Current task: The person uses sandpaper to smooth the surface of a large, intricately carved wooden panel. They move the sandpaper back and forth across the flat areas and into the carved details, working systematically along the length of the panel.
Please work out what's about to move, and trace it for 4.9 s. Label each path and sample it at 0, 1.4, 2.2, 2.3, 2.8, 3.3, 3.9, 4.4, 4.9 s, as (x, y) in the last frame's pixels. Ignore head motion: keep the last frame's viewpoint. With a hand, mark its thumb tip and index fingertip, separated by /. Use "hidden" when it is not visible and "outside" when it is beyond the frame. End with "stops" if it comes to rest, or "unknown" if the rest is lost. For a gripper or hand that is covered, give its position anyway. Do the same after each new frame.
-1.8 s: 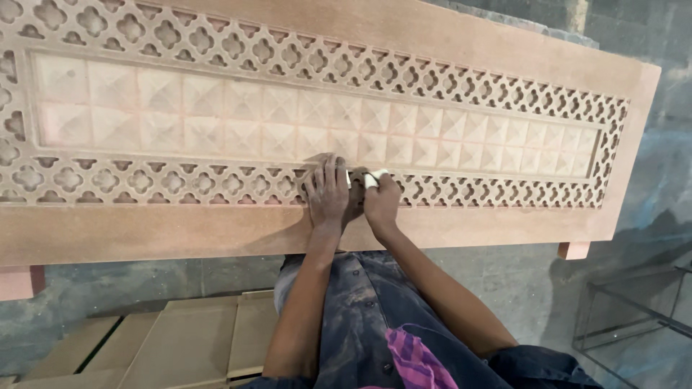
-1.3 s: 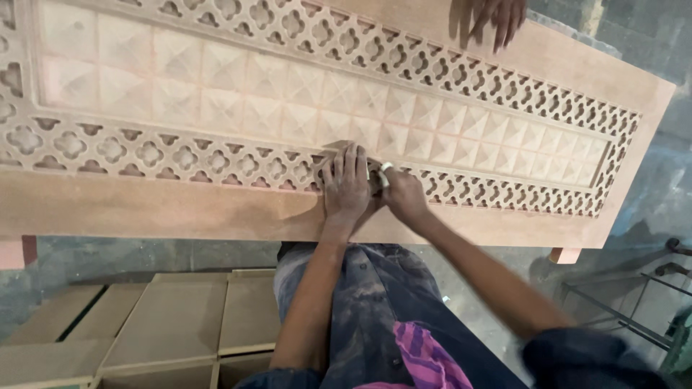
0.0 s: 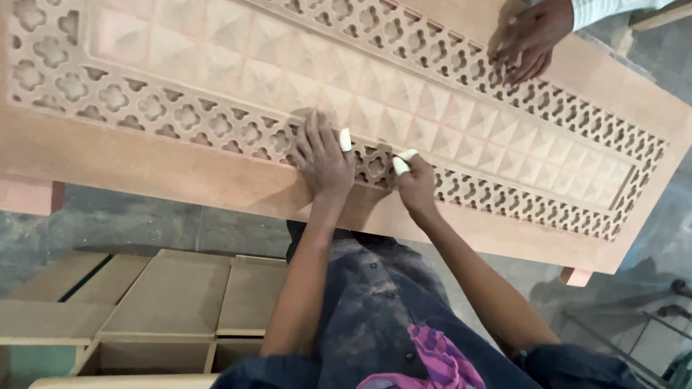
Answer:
small folded dark sandpaper piece: (396, 158) (394, 148) (359, 144) (354, 144) (329, 141) (343, 135) (345, 142) (338, 143) (353, 149)
left hand: (347, 143)/(323, 116) (354, 127)/(327, 104) (355, 128)/(357, 112) (344, 131)/(345, 116) (297, 126)/(285, 101) (301, 124)/(286, 94) stops
right hand: (400, 160)/(397, 163) (403, 152)/(395, 153) (356, 161)/(359, 157) (350, 160)/(354, 152) (336, 159)/(334, 150) (341, 143)/(340, 140) (344, 150)/(344, 146) (342, 149)/(340, 142) (353, 153)/(350, 155)

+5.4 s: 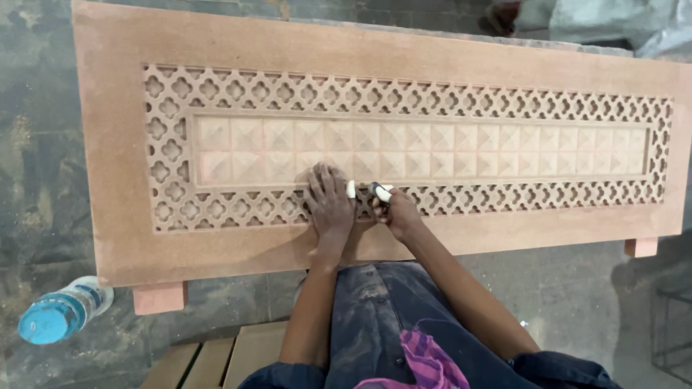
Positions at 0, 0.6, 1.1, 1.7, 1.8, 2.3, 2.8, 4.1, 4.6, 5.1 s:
small folded dark sandpaper piece: (376, 188) (364, 189) (364, 190) (386, 216) (399, 212) (388, 247) (384, 226) (347, 196) (332, 190) (325, 198)
left hand: (350, 187)/(332, 167) (351, 185)/(334, 167) (344, 182)/(330, 162) (354, 195)/(341, 175) (369, 208)/(365, 193) (377, 260)/(385, 254) (380, 236)/(381, 227) (342, 208)/(344, 193) (340, 197)/(335, 192) (332, 201)/(329, 195)
right hand: (386, 198)/(378, 193) (370, 194)/(367, 194) (373, 195)/(369, 189) (395, 222)/(388, 219) (409, 219)/(399, 214) (395, 251)/(393, 245) (426, 239)/(421, 221) (437, 205)/(442, 208) (429, 206)/(435, 210) (418, 210)/(431, 202)

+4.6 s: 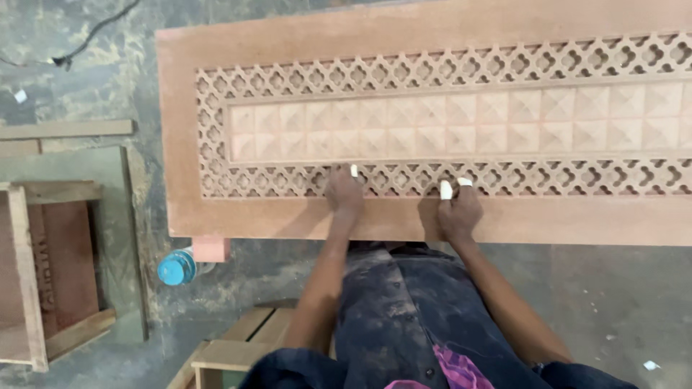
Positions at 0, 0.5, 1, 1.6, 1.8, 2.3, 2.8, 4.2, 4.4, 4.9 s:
small folded dark sandpaper piece: (348, 168) (344, 176) (346, 172) (337, 180) (332, 186) (341, 183) (312, 207) (346, 159) (341, 165) (330, 169)
left hand: (355, 174)/(352, 170) (351, 179)/(349, 174) (352, 177)/(348, 175) (335, 176)/(340, 174) (336, 185)/(335, 177) (345, 183)/(346, 173) (326, 196)/(325, 185) (353, 161)/(356, 152) (346, 166)/(347, 158) (338, 186)/(333, 171)
right hand: (446, 185)/(453, 189) (434, 189)/(452, 181) (430, 189)/(443, 179) (428, 187)/(441, 176) (433, 186)/(446, 177) (449, 186)/(454, 190) (504, 267)/(518, 267) (482, 290)/(516, 318) (509, 264)/(556, 287) (443, 188)/(473, 169)

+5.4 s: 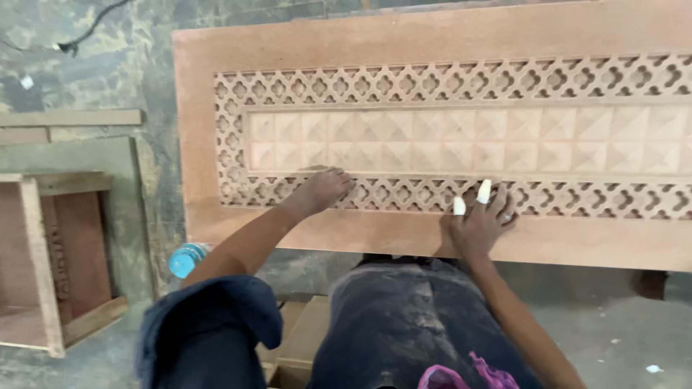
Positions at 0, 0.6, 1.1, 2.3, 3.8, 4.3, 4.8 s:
small folded dark sandpaper piece: (335, 180) (318, 183) (330, 181) (326, 189) (337, 196) (333, 188) (332, 183)
left hand: (342, 197)/(349, 189) (316, 190)/(317, 177) (331, 194)/(332, 183) (331, 192)/(323, 180) (340, 200)/(345, 192) (337, 188)/(335, 180) (337, 185)/(335, 170)
right hand: (456, 203)/(487, 184) (451, 202)/(486, 184) (453, 201)/(489, 183) (447, 204)/(483, 184) (468, 198)/(490, 183) (449, 220)/(464, 205) (489, 213)/(495, 209)

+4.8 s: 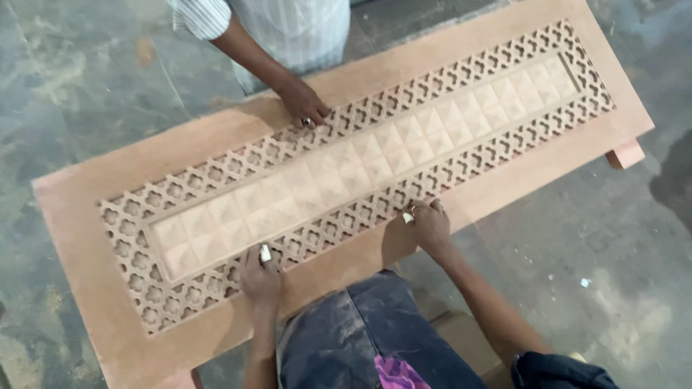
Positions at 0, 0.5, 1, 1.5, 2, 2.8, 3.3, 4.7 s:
small folded dark sandpaper piece: (263, 254) (264, 253) (259, 253) (278, 271) (272, 280) (273, 265) (282, 244) (298, 241)
left hand: (268, 253)/(261, 240) (267, 255)/(260, 244) (264, 257)/(259, 245) (274, 276)/(277, 269) (264, 286)/(268, 279) (262, 268)/(260, 260) (248, 261)/(235, 250) (261, 262)/(247, 254)
right hand: (403, 215)/(405, 210) (405, 217)/(404, 213) (399, 214)/(405, 210) (287, 264)/(285, 264) (280, 283)/(274, 279) (281, 262)/(281, 258) (286, 252)/(284, 245) (299, 247)/(299, 241)

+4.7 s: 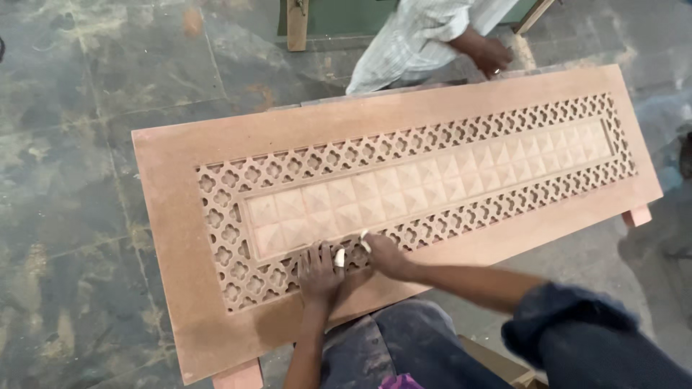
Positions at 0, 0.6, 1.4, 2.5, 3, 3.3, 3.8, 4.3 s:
small folded dark sandpaper piece: (362, 239) (373, 240) (370, 243) (377, 241) (346, 242) (356, 248) stops
right hand: (362, 244)/(362, 238) (387, 249)/(382, 246) (370, 245)/(363, 237) (381, 247)/(374, 243) (350, 246)/(348, 249) (361, 252)/(357, 247) (367, 247)/(357, 242) (357, 263)/(354, 251)

